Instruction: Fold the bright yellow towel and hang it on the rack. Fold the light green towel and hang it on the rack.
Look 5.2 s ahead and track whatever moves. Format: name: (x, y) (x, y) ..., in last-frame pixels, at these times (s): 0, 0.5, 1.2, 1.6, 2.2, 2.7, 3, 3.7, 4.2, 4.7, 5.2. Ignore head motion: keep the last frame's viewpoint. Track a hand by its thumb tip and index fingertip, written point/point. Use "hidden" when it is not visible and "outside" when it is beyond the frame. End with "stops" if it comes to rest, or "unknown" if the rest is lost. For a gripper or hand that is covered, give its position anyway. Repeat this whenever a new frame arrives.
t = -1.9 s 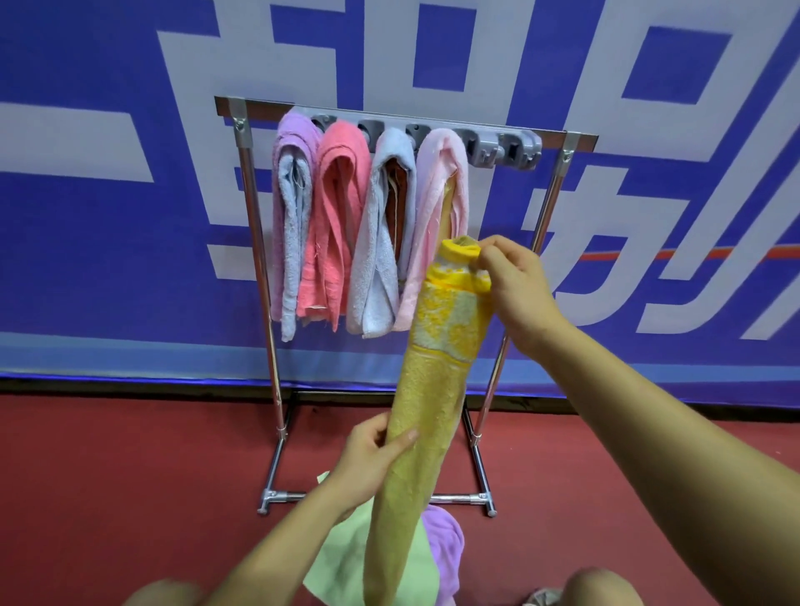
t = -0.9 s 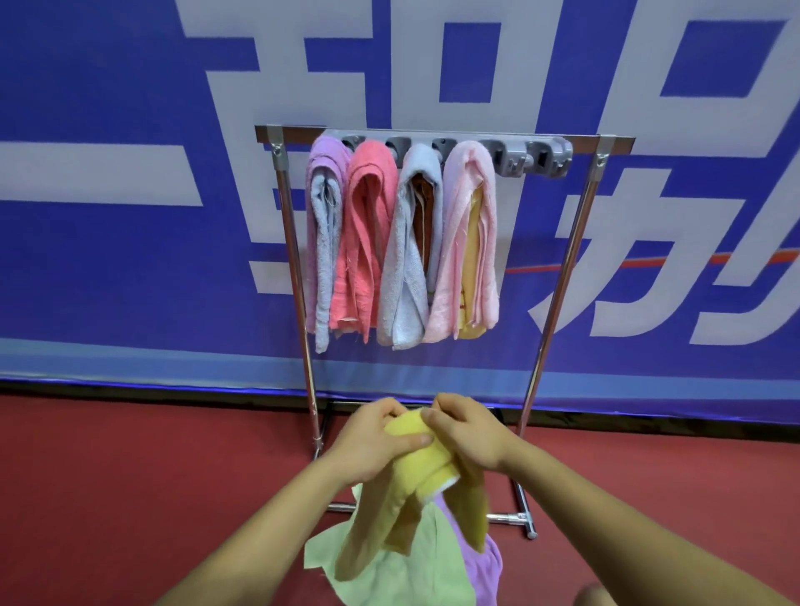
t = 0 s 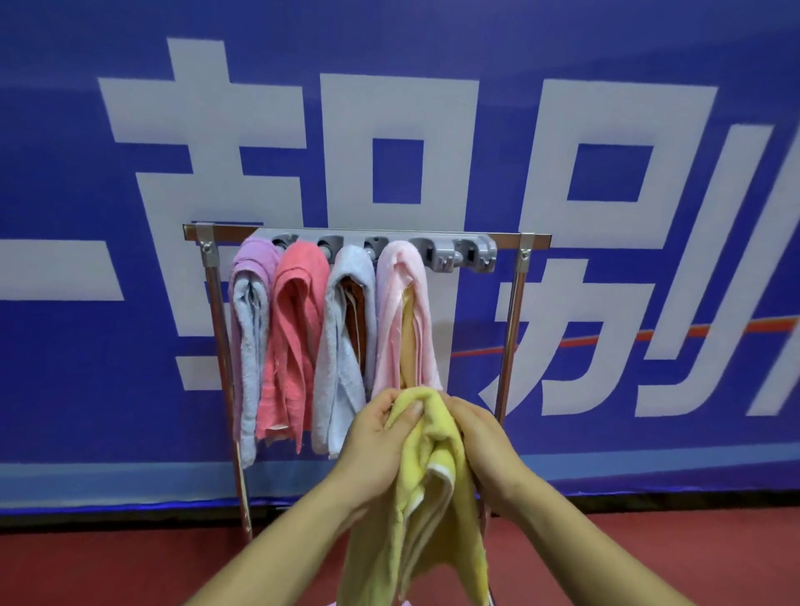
bright yellow towel: (420, 494) (431, 382) (447, 368) (444, 378) (440, 381) (445, 382) (441, 376) (469, 419) stops
left hand: (418, 405)/(424, 406) (452, 271)/(445, 281) (441, 258)/(431, 261) (436, 254)/(428, 265) (440, 260)/(434, 256) (442, 267)/(446, 245) (432, 300)/(438, 268) (375, 458)/(372, 422) outside outside outside
right hand: (437, 399)/(414, 405) (479, 271)/(485, 266) (471, 215)/(471, 214) (461, 268)/(459, 271) (461, 262)/(457, 265) (463, 262)/(470, 245) (459, 286)/(460, 266) (390, 447)/(392, 419) outside outside outside

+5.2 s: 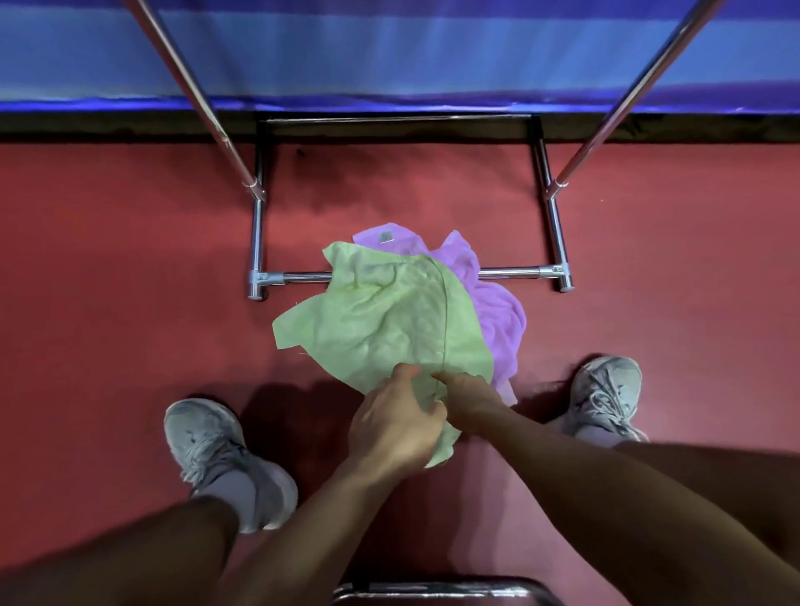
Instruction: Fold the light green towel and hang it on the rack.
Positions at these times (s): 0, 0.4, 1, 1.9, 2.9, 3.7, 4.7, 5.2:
light green towel: (388, 325) (385, 328) (349, 321) (471, 285) (465, 260) (470, 269) (442, 274) (426, 280)
left hand: (437, 393)/(416, 358) (426, 401)/(406, 368) (418, 377)/(390, 322) (440, 287)/(450, 260) (435, 298)/(436, 292) (384, 253)/(364, 276) (360, 259)/(359, 262) (401, 269)/(409, 250)
right hand: (441, 400)/(429, 375) (444, 391)/(442, 390) (434, 297)/(415, 305) (450, 226)/(445, 270) (482, 281)/(466, 291) (539, 224)/(556, 214) (512, 252)/(528, 246) (427, 278)/(434, 266)

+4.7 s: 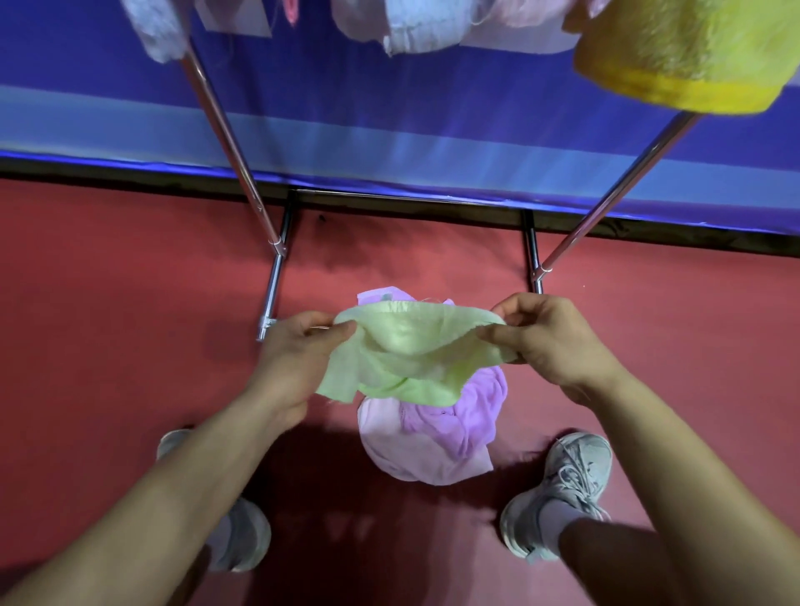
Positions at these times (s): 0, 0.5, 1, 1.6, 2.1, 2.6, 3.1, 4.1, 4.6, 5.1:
light green towel: (412, 350) (400, 355) (408, 347) (408, 352) (404, 331) (397, 329) (386, 342) hidden hidden hidden
left hand: (355, 327)/(353, 329) (386, 338)/(393, 324) (383, 317)/(404, 311) (389, 344)/(382, 336) (378, 296)/(372, 294) (372, 286)/(365, 278) (320, 153)/(299, 141) unknown
right hand: (478, 334)/(489, 331) (405, 349)/(412, 339) (411, 357)/(407, 343) (455, 332)/(433, 323) (488, 294)/(472, 280) (480, 281)/(470, 273) (559, 215)/(540, 196) unknown

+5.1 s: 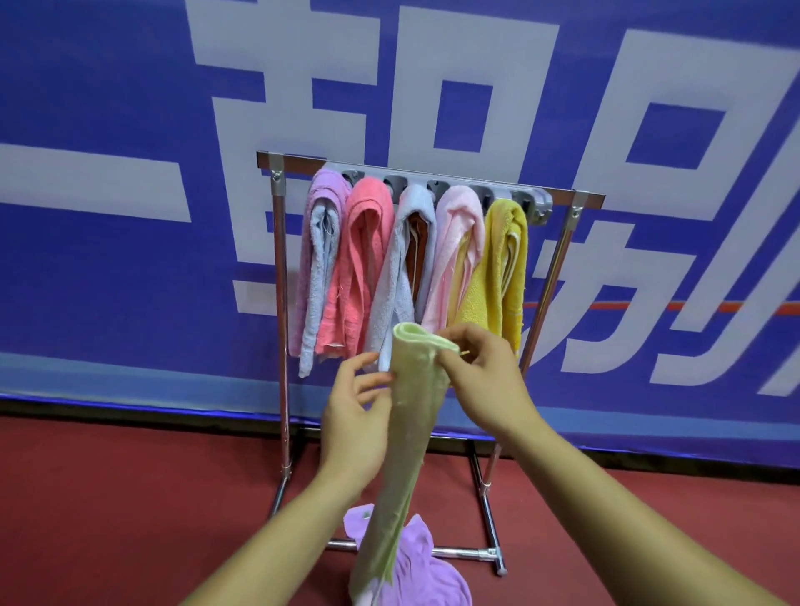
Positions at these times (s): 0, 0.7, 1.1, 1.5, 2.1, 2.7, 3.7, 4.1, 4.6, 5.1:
light green towel: (402, 450) (423, 489) (396, 511) (399, 443) (391, 492) (424, 448) (475, 307) (464, 315) (457, 325) (463, 328)
left hand: (384, 392)/(382, 355) (435, 406)/(434, 406) (418, 430)/(402, 405) (377, 428)/(385, 430) (404, 412)/(398, 415) (426, 366)/(435, 370) (497, 180)/(499, 188) (499, 180)/(491, 172) (515, 189)/(539, 216) (497, 192)/(521, 203)
right hand: (439, 352)/(429, 346) (476, 370)/(463, 332) (419, 403)/(425, 411) (473, 337)/(472, 349) (420, 403)/(413, 409) (491, 372)/(486, 383) (548, 179)/(540, 193) (533, 206)/(526, 211) (528, 220)/(515, 196) (527, 216)/(521, 202)

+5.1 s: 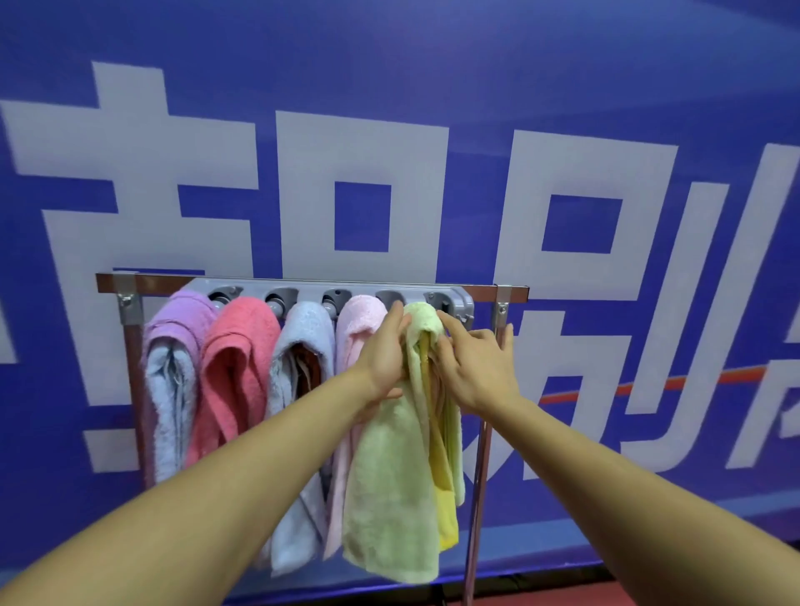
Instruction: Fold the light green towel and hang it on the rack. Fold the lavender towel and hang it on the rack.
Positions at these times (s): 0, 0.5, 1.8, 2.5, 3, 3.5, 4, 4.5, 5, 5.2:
light green towel: (398, 456) (391, 560) stops
left hand: (400, 308)/(431, 318) (405, 343)/(414, 339) outside outside outside outside outside outside outside outside
right hand: (444, 329)/(436, 310) (440, 346)/(441, 320) outside outside outside outside outside outside outside outside

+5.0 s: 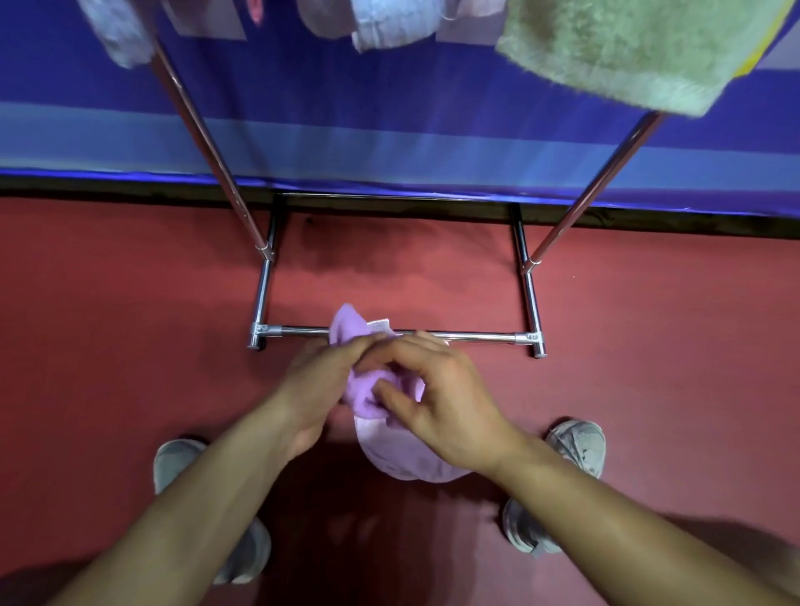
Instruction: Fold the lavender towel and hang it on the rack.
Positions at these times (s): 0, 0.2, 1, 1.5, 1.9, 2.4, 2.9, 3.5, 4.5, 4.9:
lavender towel: (362, 362) (378, 358) (382, 355) (378, 355) (338, 344) (389, 389) (371, 368) (331, 347) (403, 357) (397, 339)
left hand: (394, 335)/(398, 348) (375, 342)/(376, 346) (367, 313)/(370, 304) (315, 283)/(326, 277) (223, 264)/(229, 259) (405, 337)/(405, 346) (378, 295)/(365, 299) (234, 243)/(236, 247) (387, 332)/(392, 313) (385, 336)/(393, 311)
right hand: (383, 381)/(366, 367) (417, 345)/(412, 315) (412, 342)/(422, 338) (431, 373)/(452, 368) (456, 361)/(450, 360) (395, 361)/(384, 320) (394, 385)/(405, 378) (430, 377)/(457, 381) (398, 326)/(391, 343) (409, 328)/(393, 333)

